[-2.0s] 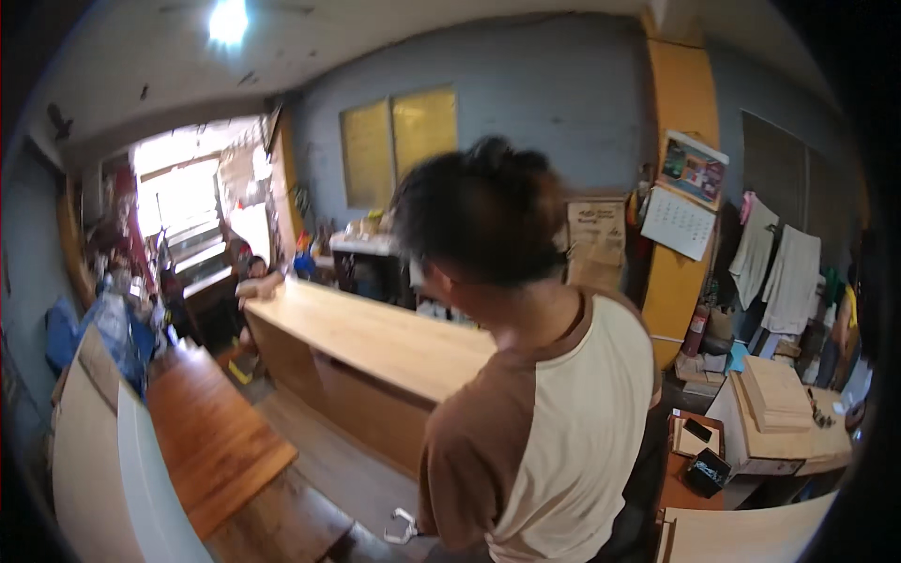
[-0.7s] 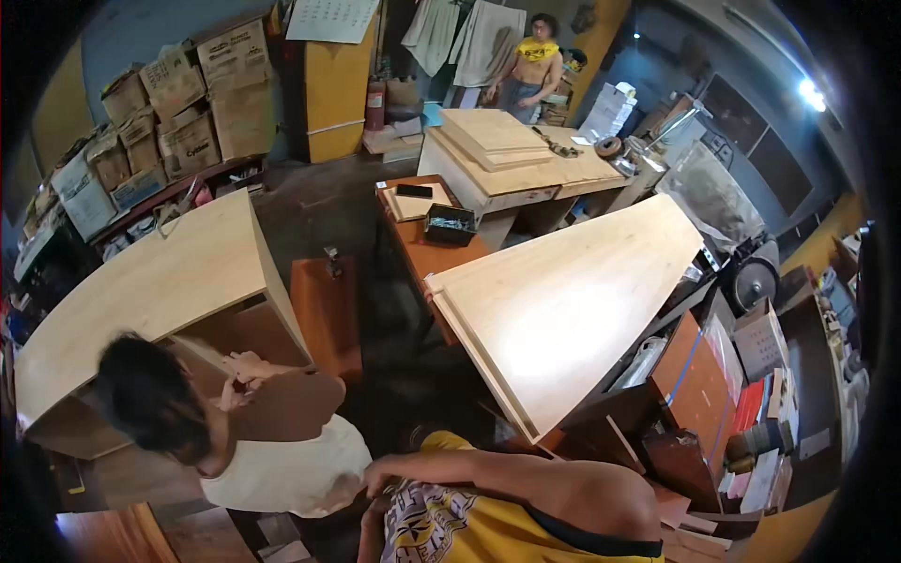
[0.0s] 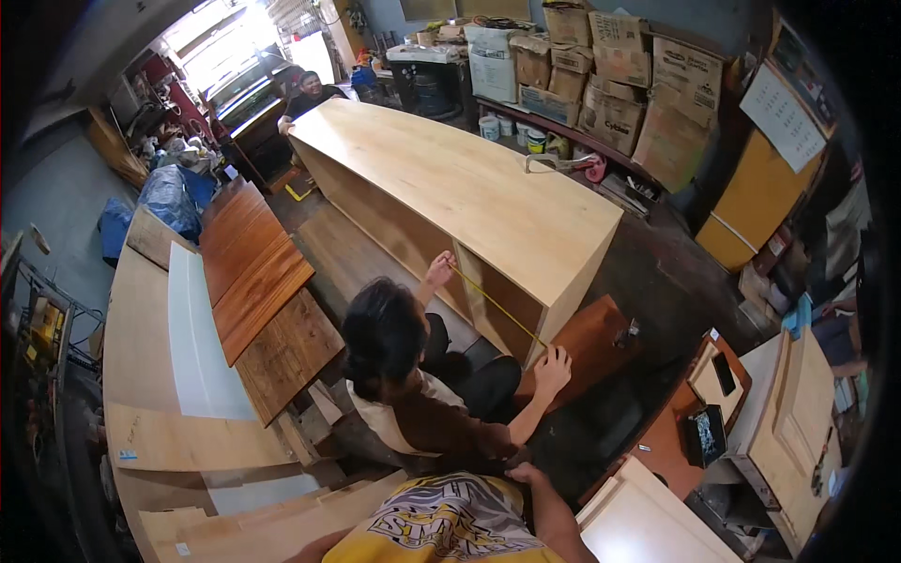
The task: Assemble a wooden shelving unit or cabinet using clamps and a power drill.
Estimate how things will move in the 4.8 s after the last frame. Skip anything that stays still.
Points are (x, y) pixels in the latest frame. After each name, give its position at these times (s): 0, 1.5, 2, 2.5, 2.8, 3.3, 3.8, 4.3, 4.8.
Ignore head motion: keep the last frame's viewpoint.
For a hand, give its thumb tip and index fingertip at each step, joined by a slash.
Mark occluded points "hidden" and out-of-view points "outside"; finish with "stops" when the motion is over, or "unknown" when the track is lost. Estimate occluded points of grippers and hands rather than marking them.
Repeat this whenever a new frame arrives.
right hand: (503, 470)/(513, 466) (532, 479)/(539, 482) (536, 473)/(542, 476) (631, 456)/(639, 455) (624, 462)/(626, 470) (606, 472)/(613, 474) (609, 471)/(637, 466) (587, 511)/(624, 508) (579, 523)/(621, 517)

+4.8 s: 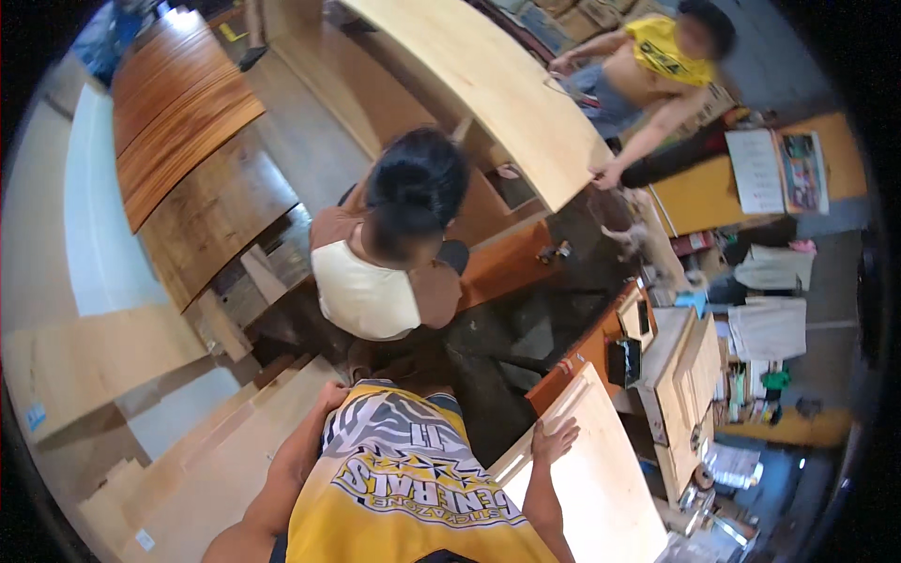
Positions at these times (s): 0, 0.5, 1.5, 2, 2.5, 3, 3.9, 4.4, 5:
left hand: (343, 386)/(341, 386) (328, 373)/(328, 376) (334, 374)/(328, 372) (345, 364)/(343, 364) (357, 373)/(352, 375) (342, 362)/(338, 363) (341, 365)/(337, 364) (344, 362)/(341, 361) (333, 366)/(331, 365)

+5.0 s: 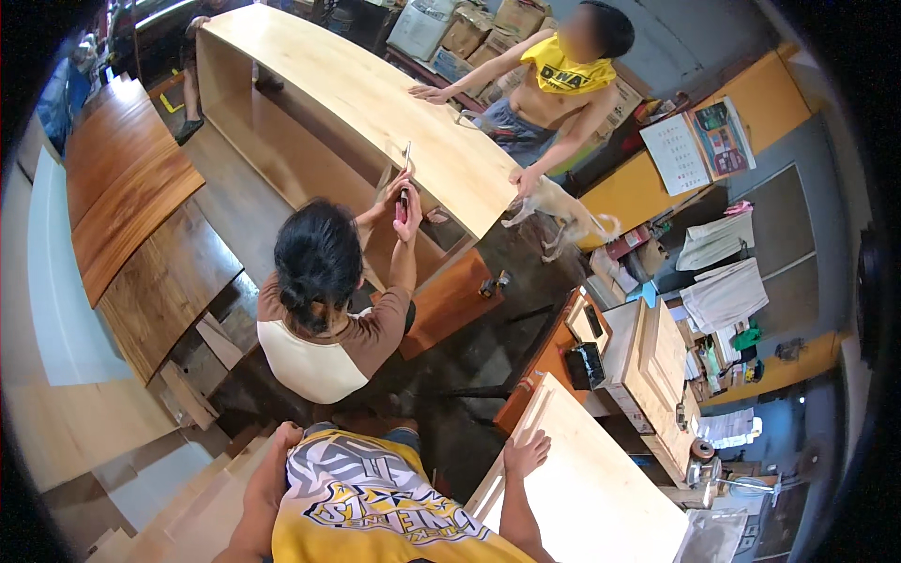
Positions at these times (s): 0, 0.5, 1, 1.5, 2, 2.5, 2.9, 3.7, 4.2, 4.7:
left hand: (301, 426)/(299, 427) (301, 429)/(298, 429) (304, 426)/(300, 426) (305, 424)/(302, 424) (306, 425)/(303, 424) (308, 429)/(302, 424) (309, 428)/(304, 423) (299, 436)/(296, 434) (286, 432)/(280, 431) (305, 409)/(297, 405)

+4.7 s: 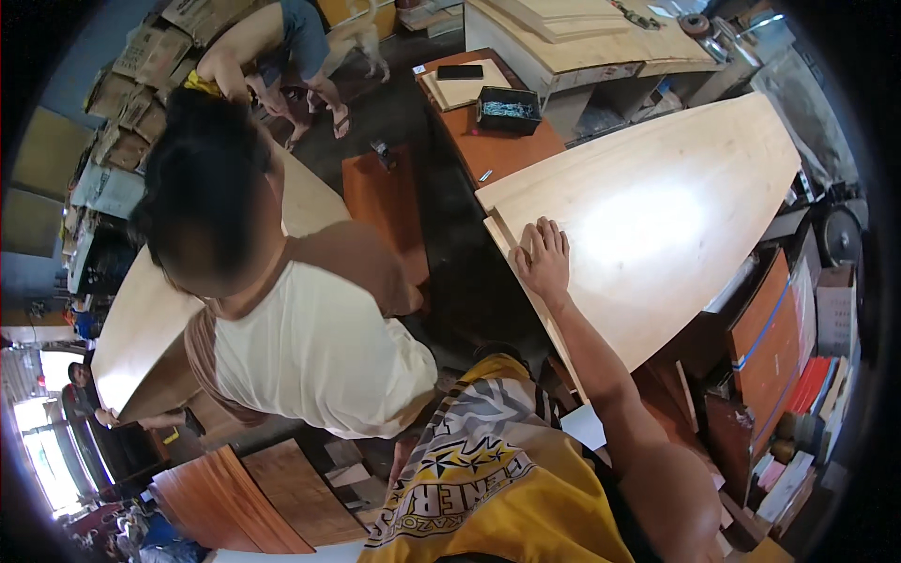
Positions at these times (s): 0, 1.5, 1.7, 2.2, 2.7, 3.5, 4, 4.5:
left hand: (419, 430)/(416, 431) (386, 437)/(386, 438) (367, 428)/(366, 428) (352, 422)/(354, 420) (365, 444)/(364, 443) (391, 444)/(393, 444) (334, 400)/(338, 402) (313, 404)/(314, 404)
right hand: (524, 246)/(536, 222) (405, 339)/(403, 332) (355, 335)/(358, 331) (389, 342)/(394, 338) (456, 388)/(464, 382) (428, 345)/(433, 344) (376, 273)/(381, 274) (402, 321)/(420, 325)

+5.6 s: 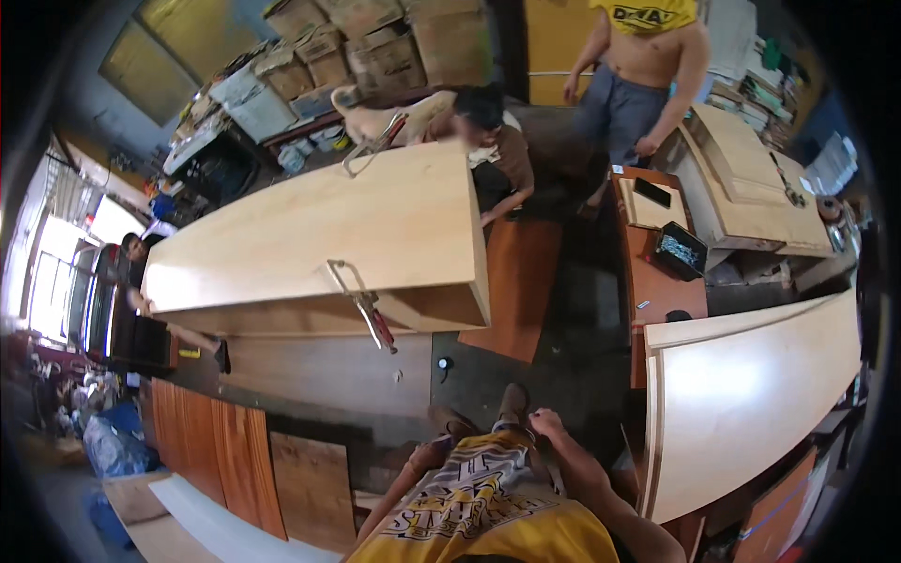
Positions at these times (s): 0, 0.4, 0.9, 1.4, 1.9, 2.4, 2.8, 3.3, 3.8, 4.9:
left hand: (447, 448)/(451, 440) (446, 443)/(441, 446) (438, 452)/(430, 455) (428, 455)/(423, 455) (426, 457)/(422, 458) (424, 458)/(421, 458) (425, 459)/(418, 461) (412, 457)/(411, 463) (415, 458)/(414, 458) (384, 464)/(384, 468)
right hand: (531, 408)/(533, 414) (543, 414)/(544, 415) (510, 426)/(514, 426) (510, 434)/(520, 432) (512, 437)/(523, 435) (510, 434)/(522, 430) (497, 420)/(509, 419) (495, 430)/(503, 429) (497, 429)/(505, 430) (437, 279)/(438, 270)

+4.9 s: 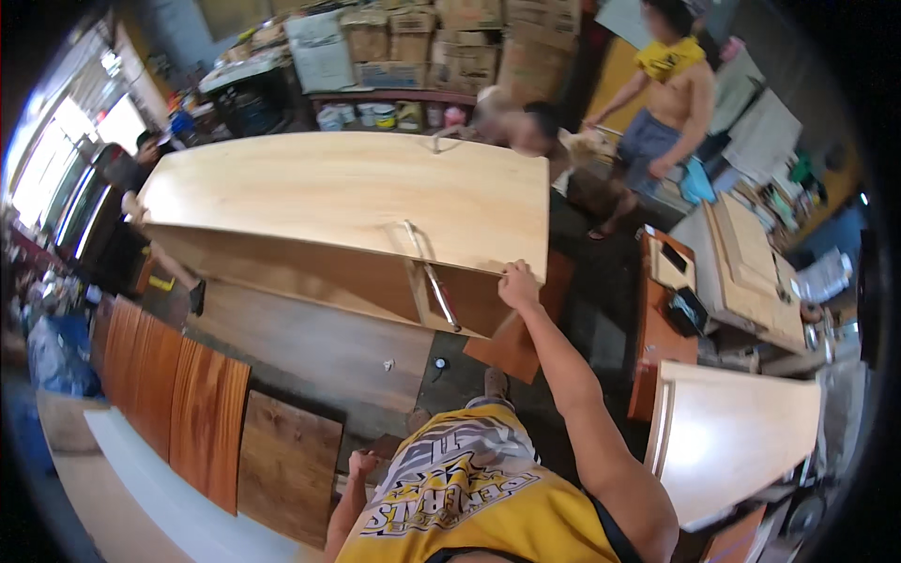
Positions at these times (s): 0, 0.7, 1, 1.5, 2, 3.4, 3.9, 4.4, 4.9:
left hand: (378, 450)/(375, 454) (428, 459)/(424, 463) (421, 454)/(416, 457) (408, 441)/(403, 444) (410, 446)/(405, 449) (414, 444)/(409, 446) (409, 443)/(406, 446) (403, 390)/(406, 391) (446, 314)/(442, 318)
right hand: (505, 276)/(507, 268) (499, 260)/(503, 253) (496, 260)/(501, 254) (499, 265)/(502, 252) (499, 266)/(503, 261) (499, 271)/(503, 266) (486, 274)/(494, 262) (500, 271)/(503, 263) (512, 254)/(519, 242)

